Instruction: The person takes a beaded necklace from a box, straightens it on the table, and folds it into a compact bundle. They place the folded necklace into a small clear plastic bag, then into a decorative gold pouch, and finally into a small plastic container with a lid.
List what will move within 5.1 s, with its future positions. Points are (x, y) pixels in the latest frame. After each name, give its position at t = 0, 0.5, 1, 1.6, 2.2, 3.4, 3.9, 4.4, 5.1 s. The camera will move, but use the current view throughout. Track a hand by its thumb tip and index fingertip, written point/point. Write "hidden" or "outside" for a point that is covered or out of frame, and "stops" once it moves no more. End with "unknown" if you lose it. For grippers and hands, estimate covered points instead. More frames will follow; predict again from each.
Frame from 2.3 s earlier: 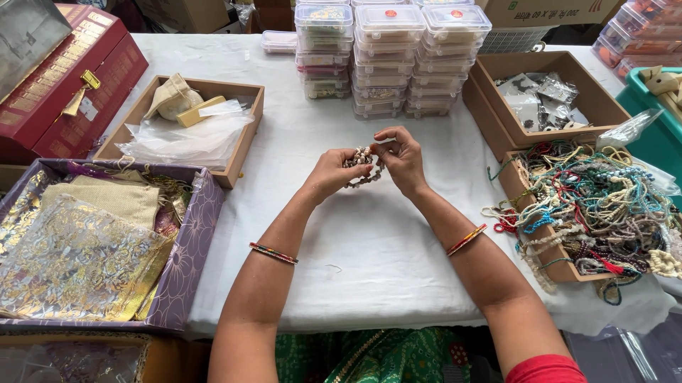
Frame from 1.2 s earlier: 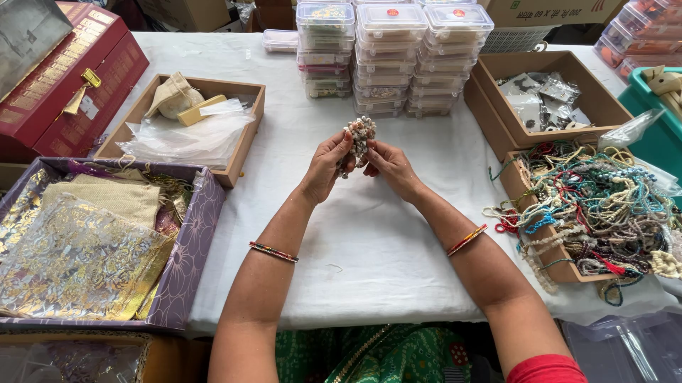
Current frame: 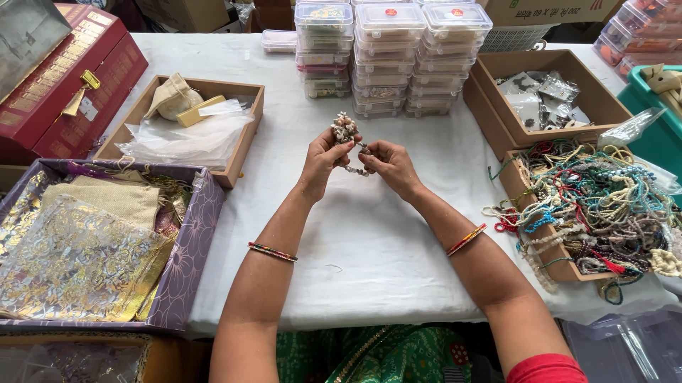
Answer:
white and brown beaded necklace: (344, 134) (347, 134) (346, 150) (353, 159) (353, 158) (361, 147) (354, 152) stops
left hand: (351, 143)/(355, 130) (350, 156)/(355, 128) (353, 167)/(346, 150) (351, 164)/(360, 158) (349, 167)/(361, 153) (359, 153)/(355, 138) (368, 163)/(358, 137) (352, 156)/(356, 140) (350, 159)/(354, 142)
right hand: (363, 155)/(363, 154) (360, 165)/(359, 149) (358, 164)/(358, 152) (356, 166)/(353, 140) (356, 167)/(355, 133) (370, 148)/(364, 137) (371, 146)/(362, 139) (363, 155)/(371, 144) (365, 152)/(367, 146)

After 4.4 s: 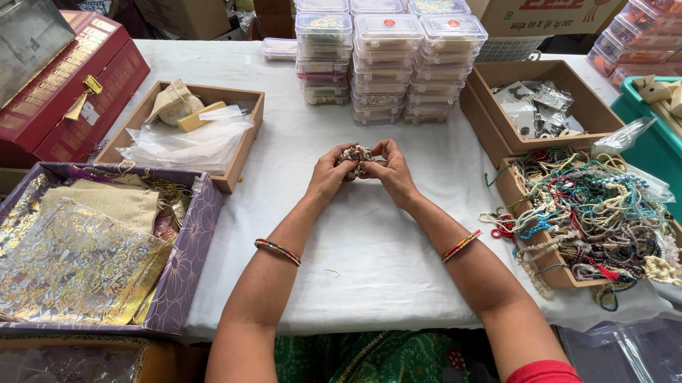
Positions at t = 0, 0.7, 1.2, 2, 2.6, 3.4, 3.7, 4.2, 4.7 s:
white and brown beaded necklace: (356, 160) (353, 160) (355, 163) (355, 171) (357, 176) (362, 172) stops
left hand: (353, 161)/(357, 145) (350, 164)/(354, 147) (352, 166)/(358, 154) (345, 165)/(348, 153) (350, 165)/(355, 163) (233, 112)/(230, 114) (216, 160)/(214, 136) (195, 107)/(187, 109) (327, 138)/(328, 134)
right hand: (363, 160)/(371, 150) (365, 157)/(367, 152) (371, 159)/(372, 155) (369, 166)/(359, 153) (367, 175)/(351, 164) (373, 170)/(365, 163) stops

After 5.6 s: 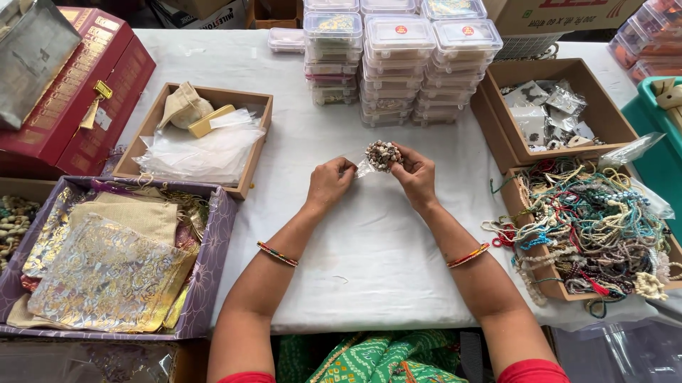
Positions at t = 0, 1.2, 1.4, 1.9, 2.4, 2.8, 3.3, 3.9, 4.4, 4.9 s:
white and brown beaded necklace: (382, 155) (382, 160) (381, 160) (375, 159) (373, 164) (368, 165) (387, 187) (371, 186) (378, 178) (354, 161)
small clear plastic bag: (364, 168) (366, 143) (362, 146) (360, 145) (371, 148) (354, 154) (387, 179) (372, 178) (385, 161) (373, 147)
left hand: (353, 168)/(353, 169) (371, 171)/(377, 157) (373, 175)/(379, 163) (369, 173)/(376, 164) (364, 195)/(364, 167) (360, 161)/(358, 163) (368, 190)/(360, 148) (371, 170)/(366, 162) (365, 182)/(380, 157) (353, 157)/(352, 143)
right hand: (391, 163)/(391, 144) (386, 162)/(384, 151) (385, 164)/(396, 159) (375, 171)/(394, 163) (376, 173)/(382, 162) (368, 177)/(368, 164) (396, 155)/(398, 157) (377, 166)/(385, 144) (415, 132)/(420, 133) (429, 124)/(428, 131)

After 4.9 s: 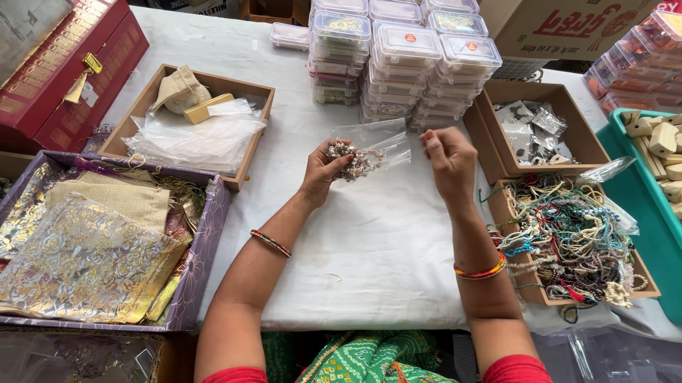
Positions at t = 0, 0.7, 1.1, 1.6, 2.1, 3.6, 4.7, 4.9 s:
white and brown beaded necklace: (352, 162) (358, 173) (352, 173) (351, 178) (355, 174) (366, 185) (340, 178) (351, 185)
small clear plastic bag: (371, 149) (367, 159) (364, 167) (365, 173) (369, 170) (370, 178) (342, 177) (352, 180)
left hand: (351, 157)/(351, 143) (350, 153)/(359, 145) (337, 143)/(361, 146) (345, 152)/(352, 153) (343, 147)/(352, 153) (361, 172)/(360, 155) (336, 151)/(325, 141) (345, 165)/(332, 140)
right hand: (430, 132)/(428, 138) (392, 171)/(386, 165) (368, 187)/(363, 175) (360, 186)/(359, 172) (361, 191)/(360, 172) (388, 165)/(385, 157) (345, 205)/(347, 164) (374, 172)/(390, 141)

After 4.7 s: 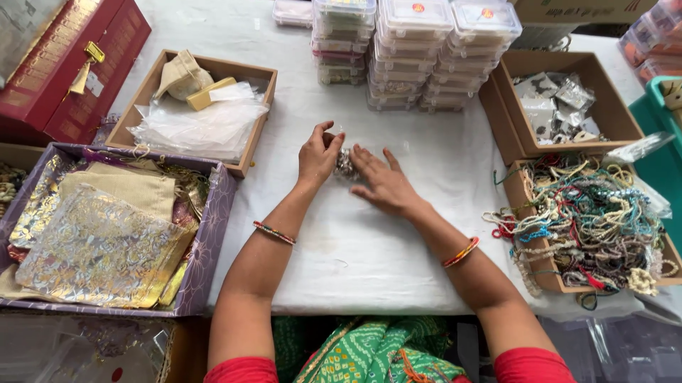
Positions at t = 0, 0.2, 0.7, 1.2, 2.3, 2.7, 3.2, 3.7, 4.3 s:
white and brown beaded necklace: (346, 164) (358, 171) (371, 160) (371, 161) (359, 154) (360, 156) (365, 154) (368, 144) (367, 153)
small clear plastic bag: (348, 163) (359, 165) (378, 153) (370, 144) (369, 138) (368, 144) (370, 152) (375, 140) (372, 140)
left hand: (342, 136)/(330, 125) (351, 150)/(337, 124) (351, 144)/(348, 141) (351, 149)/(368, 144) (355, 148)/(358, 137) (346, 140)/(353, 132) (344, 145)/(353, 136) (348, 150)/(359, 144) (373, 168)/(367, 131)
right hand: (351, 192)/(353, 149) (381, 157)/(398, 123) (405, 142)/(402, 137) (387, 138)/(383, 133) (387, 143)/(385, 134) (384, 148)/(381, 139) (391, 141)/(392, 141) (395, 130)/(381, 130) (382, 135)/(387, 111)

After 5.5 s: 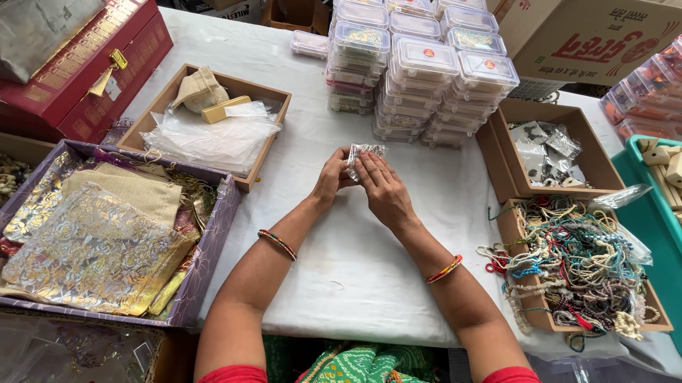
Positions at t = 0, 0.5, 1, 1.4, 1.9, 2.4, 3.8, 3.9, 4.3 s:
white and brown beaded necklace: (360, 165) (367, 174) (373, 181) (363, 167) (366, 168) (368, 169) (365, 167) (362, 167) (362, 173)
small clear plastic bag: (363, 160) (367, 171) (373, 176) (363, 167) (366, 169) (368, 169) (365, 167) (362, 167) (362, 173)
left hand: (346, 160)/(359, 152) (369, 184)/(362, 160) (369, 189)/(369, 173) (368, 179)/(356, 161) (368, 165)/(360, 160) (361, 156)/(356, 157) (363, 187)/(368, 148) (361, 179)/(363, 143) (356, 161)/(351, 162)
right hand: (364, 178)/(356, 159) (379, 177)/(375, 158) (387, 165)/(388, 159) (374, 172)/(372, 161) (376, 168)/(377, 149) (380, 165)/(379, 152) (379, 169)/(381, 150) (375, 171)/(378, 152) (373, 171)/(374, 152)

